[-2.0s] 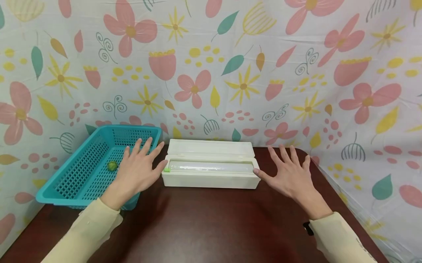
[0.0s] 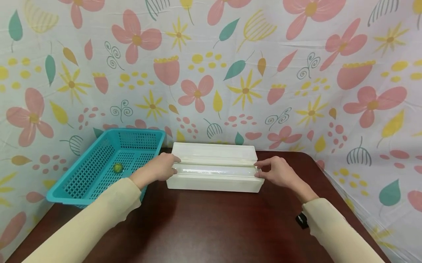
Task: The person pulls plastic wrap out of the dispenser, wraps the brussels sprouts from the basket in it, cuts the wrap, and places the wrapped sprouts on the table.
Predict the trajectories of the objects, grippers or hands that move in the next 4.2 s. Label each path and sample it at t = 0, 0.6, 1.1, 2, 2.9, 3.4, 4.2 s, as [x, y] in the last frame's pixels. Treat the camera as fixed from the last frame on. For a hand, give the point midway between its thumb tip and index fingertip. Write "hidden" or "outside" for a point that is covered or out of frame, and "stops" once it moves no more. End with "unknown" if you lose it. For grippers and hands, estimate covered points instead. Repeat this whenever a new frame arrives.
right hand: [262, 171] [261, 175] [263, 173] [262, 171] [261, 165] [262, 162] [264, 159]

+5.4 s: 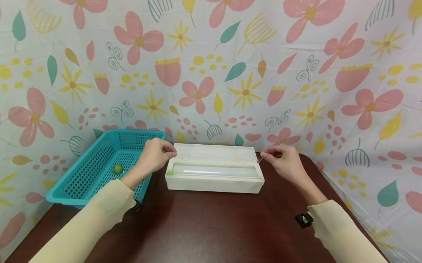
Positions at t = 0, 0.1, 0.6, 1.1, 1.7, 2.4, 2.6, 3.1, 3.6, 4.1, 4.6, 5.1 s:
clear plastic wrap: [217, 162] [217, 162] [217, 161] [217, 160] [218, 160] [218, 161] [219, 164] [218, 170] [218, 183] [217, 200] [216, 206] [215, 208]
left hand: [183, 154] [183, 153] [181, 151] [180, 148] [179, 149] [177, 152] [176, 157] [174, 167] [173, 186] [172, 213] [176, 228] [177, 229]
right hand: [268, 154] [269, 153] [271, 150] [273, 148] [276, 149] [280, 155] [282, 162] [285, 171] [285, 193] [281, 218] [273, 231] [269, 234]

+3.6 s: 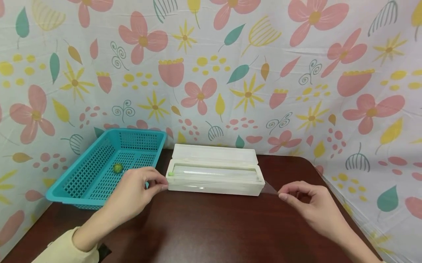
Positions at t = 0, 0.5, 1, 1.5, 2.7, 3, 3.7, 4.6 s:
clear plastic wrap: [220, 185] [218, 202] [217, 208] stops
left hand: [175, 187] [172, 215] [176, 229] [177, 231] [178, 230] [179, 229] [180, 226] [182, 225]
right hand: [287, 197] [282, 222] [274, 234] [269, 237] [264, 235] [264, 236] [264, 234] [261, 229]

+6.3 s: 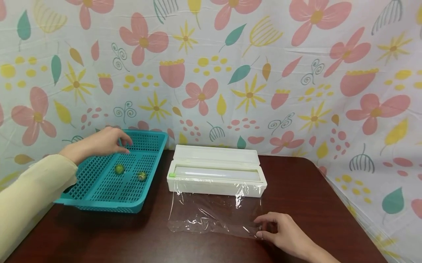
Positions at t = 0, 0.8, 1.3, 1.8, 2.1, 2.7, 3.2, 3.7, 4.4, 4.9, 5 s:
brussels sprout: [142, 176] [142, 176] [142, 176] [143, 176] [143, 176] [140, 169] [137, 159] [136, 156] [147, 165] [169, 189] [175, 197]
left hand: [138, 151] [146, 167] [149, 174] [151, 177] [151, 178] [149, 171] [146, 162] [145, 159] [156, 167] [178, 193] [184, 201]

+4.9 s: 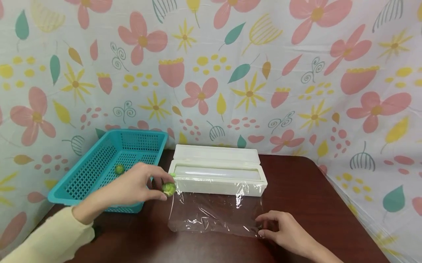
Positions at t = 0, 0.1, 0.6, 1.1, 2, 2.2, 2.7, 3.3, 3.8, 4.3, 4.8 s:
brussels sprout: [169, 189] [175, 196] [200, 221] [213, 220] [218, 219] [217, 219] [216, 219] stops
left hand: [178, 193] [184, 201] [208, 224] [221, 224] [226, 223] [226, 222] [225, 223] [221, 220] [192, 233] [184, 231] [184, 230]
right hand: [264, 228] [264, 227] [265, 230] [265, 230] [265, 231] [265, 231] [265, 232] [264, 233] [265, 238] [267, 237] [267, 234]

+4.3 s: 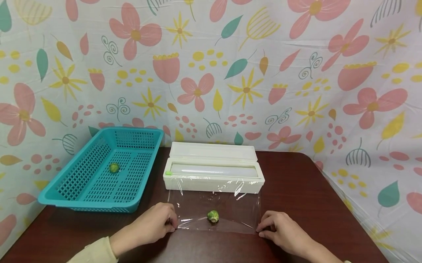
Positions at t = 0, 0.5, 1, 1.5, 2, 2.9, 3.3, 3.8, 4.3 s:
left hand: [181, 230] [181, 229] [180, 226] [181, 221] [181, 213] [182, 211] [179, 211] [190, 209] [219, 221]
right hand: [264, 234] [265, 231] [265, 227] [265, 224] [263, 218] [261, 213] [261, 214] [262, 213] [230, 222]

